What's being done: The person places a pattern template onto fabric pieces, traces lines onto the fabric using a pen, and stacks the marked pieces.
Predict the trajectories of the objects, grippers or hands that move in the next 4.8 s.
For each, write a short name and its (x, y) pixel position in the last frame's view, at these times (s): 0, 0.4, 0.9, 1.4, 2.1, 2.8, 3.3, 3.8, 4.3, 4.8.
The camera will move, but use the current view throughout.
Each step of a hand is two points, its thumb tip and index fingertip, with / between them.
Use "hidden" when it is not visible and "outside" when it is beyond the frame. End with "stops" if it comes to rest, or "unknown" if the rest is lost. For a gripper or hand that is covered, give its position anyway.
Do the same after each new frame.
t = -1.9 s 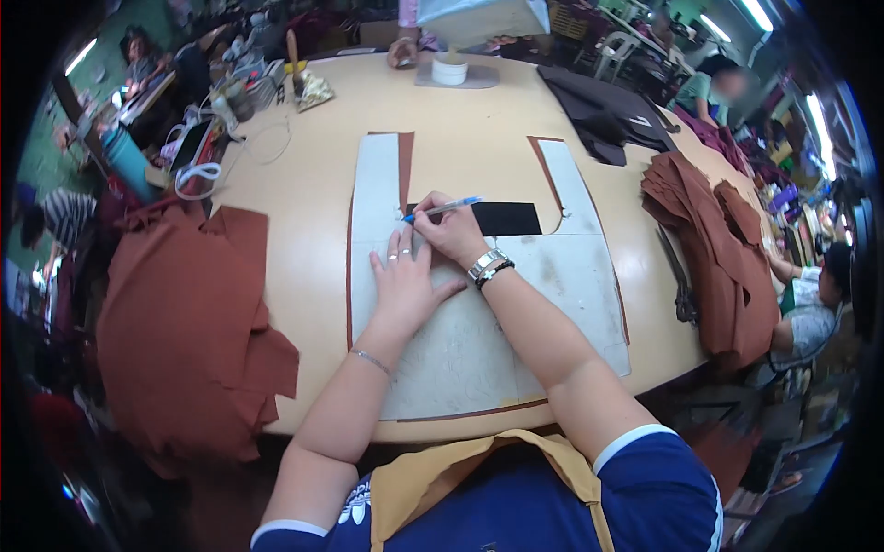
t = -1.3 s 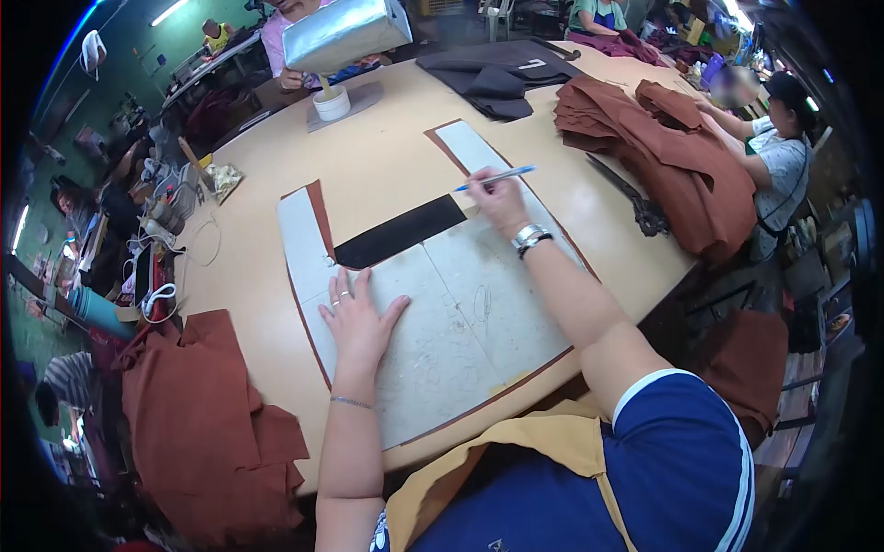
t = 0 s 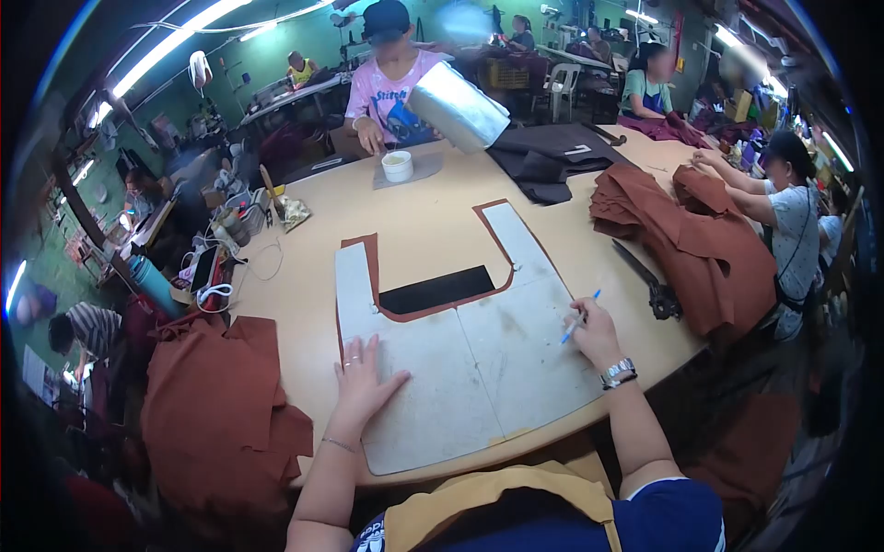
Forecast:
blue ballpoint pen: (580, 317) (611, 315) (724, 327) (560, 347) (557, 351) (557, 351) (559, 351) (487, 384) (527, 354) (562, 237)
pale U-shaped pattern template: (472, 366) (476, 363) (635, 235) (643, 241) stops
rust-brown fabric piece: (442, 308) (442, 308) (461, 347) (339, 397) outside outside hidden hidden hidden hidden
rust-brown fabric piece: hidden hidden hidden hidden hidden hidden (215, 401) (253, 389) (395, 366) (428, 350)
left hand: (409, 373)/(376, 339) (400, 370)/(353, 341) (374, 356)/(334, 348) (225, 380)/(251, 364) unknown
right hand: (567, 316)/(574, 304) (580, 312)/(581, 299) (710, 289)/(715, 278) (549, 350)/(550, 315) (538, 359)/(535, 325) (540, 356)/(538, 325) (541, 359)/(545, 334) (465, 401)/(461, 367) (514, 347)/(500, 336) (530, 232)/(527, 221)

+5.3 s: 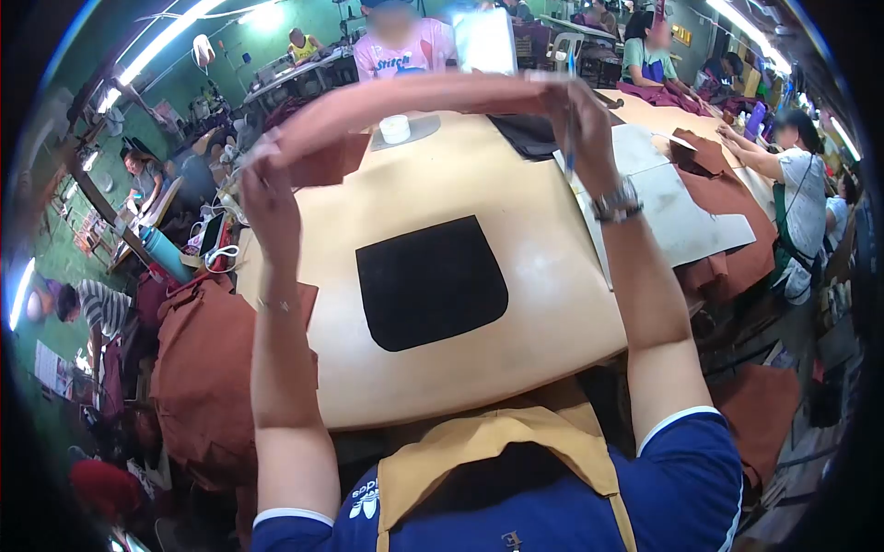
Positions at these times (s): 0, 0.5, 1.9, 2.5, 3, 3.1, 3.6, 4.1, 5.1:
blue ballpoint pen: (570, 117) (576, 313) (666, 283) (703, 232) (653, 252) (660, 248) (640, 233) (595, 279) (677, 300)
pale U-shaped pattern template: (668, 196) (668, 196) (631, 198) (607, 164) (529, 273) (530, 268) (492, 259) (465, 299) (566, 203)
rust-brown fabric piece: (407, 99) (456, 283) (459, 306) (459, 306) (459, 306) (459, 306) (459, 306) (459, 306) (431, 313)
left hand: (284, 159)/(282, 152) (393, 355)/(393, 350) (302, 333)/(288, 318) (393, 353)/(372, 318) (366, 310)/(370, 296) (384, 308)/(390, 296) (434, 316)/(455, 307) (357, 341)/(345, 329) (363, 246)/(357, 231)
right hand: (540, 99)/(537, 87) (563, 308)/(558, 298) (656, 260)/(663, 264) (665, 171)/(659, 152) (614, 225)/(599, 202) (617, 220)/(602, 197) (599, 206)/(576, 182) (570, 282)/(575, 265) (671, 276)/(667, 274)

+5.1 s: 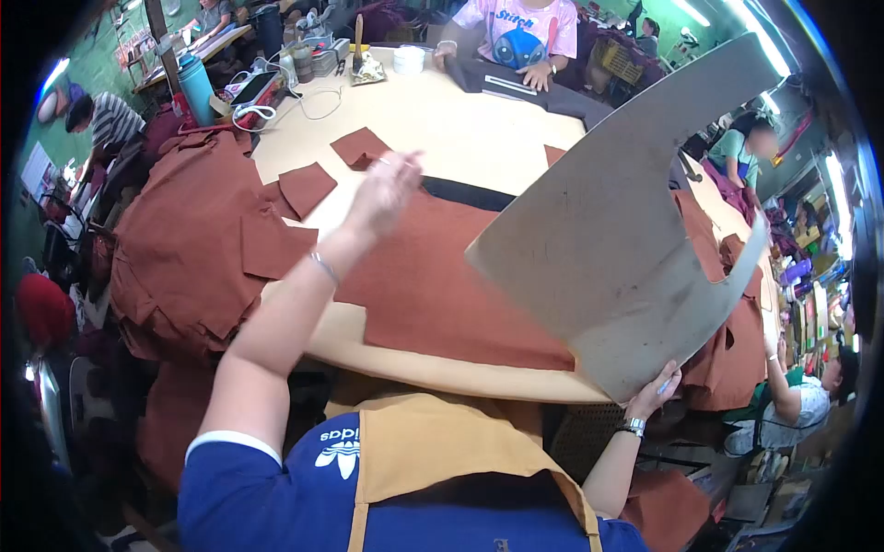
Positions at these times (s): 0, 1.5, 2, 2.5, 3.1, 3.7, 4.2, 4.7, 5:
blue ballpoint pen: (664, 385) (677, 368) (780, 347) (757, 305) (607, 315) (606, 305) (609, 308) stops
pale U-shaped pattern template: (622, 241) (593, 290) (700, 251) (583, 236) (488, 286) (487, 276) stops
rust-brown fabric piece: (449, 276) (465, 359) stops
left hand: (421, 175)/(420, 155) (402, 303)/(386, 248) (410, 305)/(391, 240) (402, 221)/(450, 225) (370, 274)/(360, 247) (370, 264)/(353, 232) (363, 261)/(354, 233) stops
right hand: (673, 362)/(668, 358) (672, 346)/(674, 343) (783, 284)/(789, 264) (746, 241)/(737, 198) (589, 308)/(603, 293) (583, 301)/(602, 289) (595, 301)/(602, 292) stops

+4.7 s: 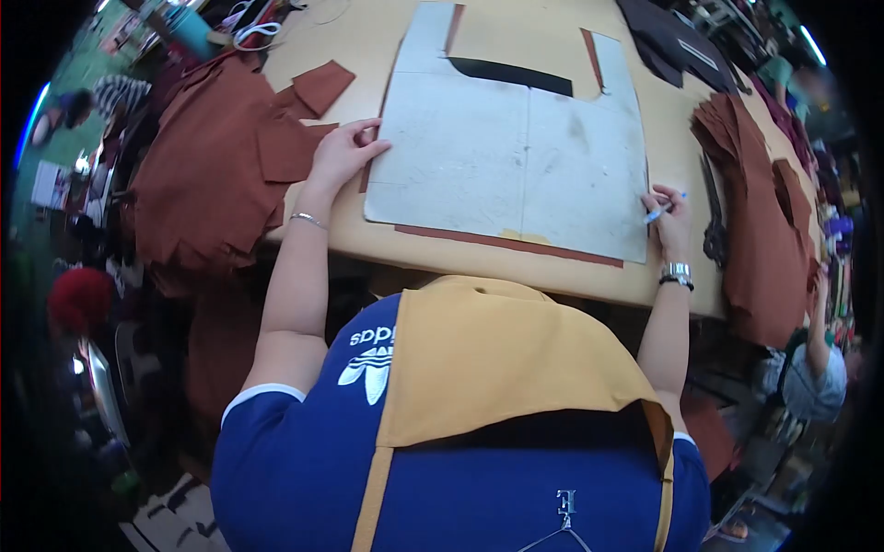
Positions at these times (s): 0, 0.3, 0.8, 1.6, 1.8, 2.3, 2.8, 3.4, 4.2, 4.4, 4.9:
blue ballpoint pen: (663, 208) (664, 208) (661, 209) (687, 204) (659, 162) (570, 95) (567, 98) (509, 58) (482, 50) (482, 50) (605, 83)
pale U-shaped pattern template: (522, 155) (520, 156) (524, 158) (525, 157) (525, 158) (524, 163) (523, 159) (502, 157) (503, 160) (503, 162) (524, 155)
left hand: (385, 147)/(376, 124) (386, 144)/(377, 123) (381, 145)/(377, 122) (497, 114)/(499, 80) (497, 116)/(501, 83) (493, 116)/(493, 89) (483, 116)/(477, 94) (483, 118)/(457, 77) stops
right hand: (643, 197)/(651, 188) (643, 198)/(650, 189) (644, 200)/(650, 192) (689, 181)/(671, 171) (642, 141)/(640, 135) (547, 90)/(550, 93) (541, 91)/(544, 93) (483, 57)/(484, 60) (457, 56)/(460, 58) (457, 54)/(460, 57) (579, 74)/(579, 77)

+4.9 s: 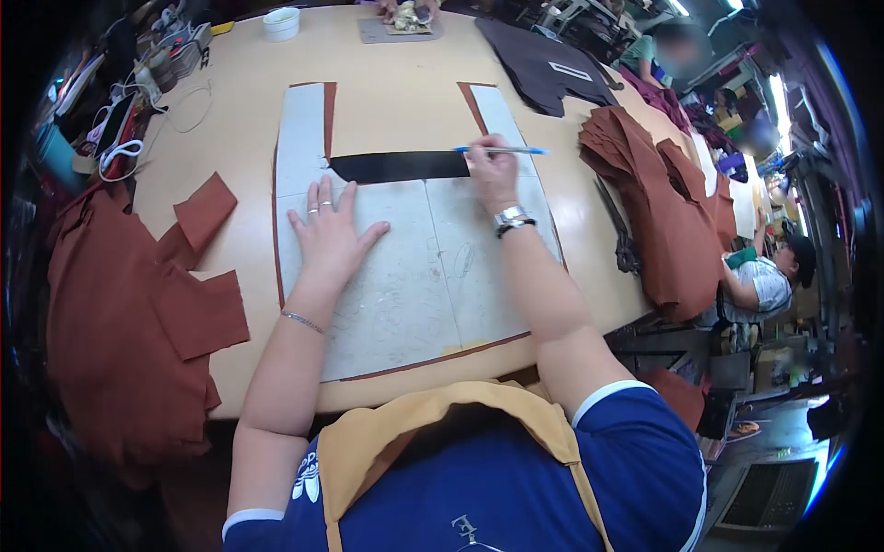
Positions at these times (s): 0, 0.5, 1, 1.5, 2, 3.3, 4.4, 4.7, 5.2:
blue ballpoint pen: (500, 149) (535, 161) (543, 160) (427, 146) (366, 146) (564, 273) (625, 270) (689, 294) (562, 255)
pale U-shaped pattern template: (437, 257) (434, 256) (432, 255) (429, 270) (428, 274) (418, 251) (431, 248) (594, 156) (606, 189)
rust-brown fabric piece: (330, 117) (330, 117) (330, 117) (330, 117) (330, 117) (330, 117) (330, 117) (406, 247) (356, 253)
right hand: (472, 146)/(472, 149) (510, 158)/(511, 160) (523, 152)/(521, 152) (396, 150)/(397, 151) (339, 160)/(343, 159) (539, 275)/(561, 253) (605, 255)/(605, 232) (680, 252)/(688, 241) (546, 246)/(560, 221)

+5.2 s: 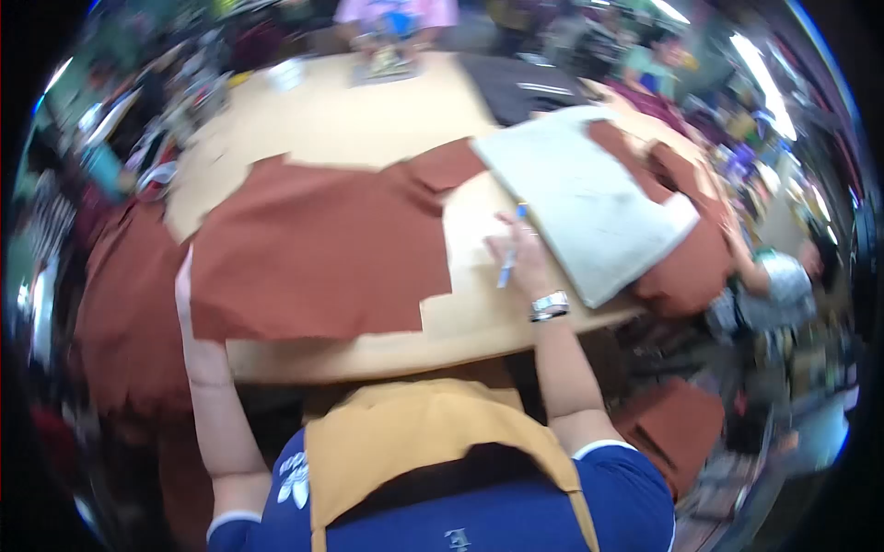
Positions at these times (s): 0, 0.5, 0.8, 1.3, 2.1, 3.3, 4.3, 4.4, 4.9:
blue ballpoint pen: (511, 247) (484, 250) (486, 250) (487, 249) (484, 251) (485, 250) (384, 278) (410, 265) (488, 258)
rust-brown fabric piece: (325, 251) (123, 493) (102, 500) (144, 508) (228, 480) (228, 480) hidden hidden hidden
rust-brown fabric piece: hidden hidden hidden hidden (132, 323) (139, 319) (273, 302) (304, 288) (362, 281)
right hand: (494, 240)/(505, 215) (462, 246)/(465, 224) (463, 246)/(467, 223) (463, 245)/(467, 223) (464, 246)/(467, 226) (464, 245)/(467, 223) (361, 279)/(357, 259) (387, 266)/(383, 253) (449, 248)/(449, 235)

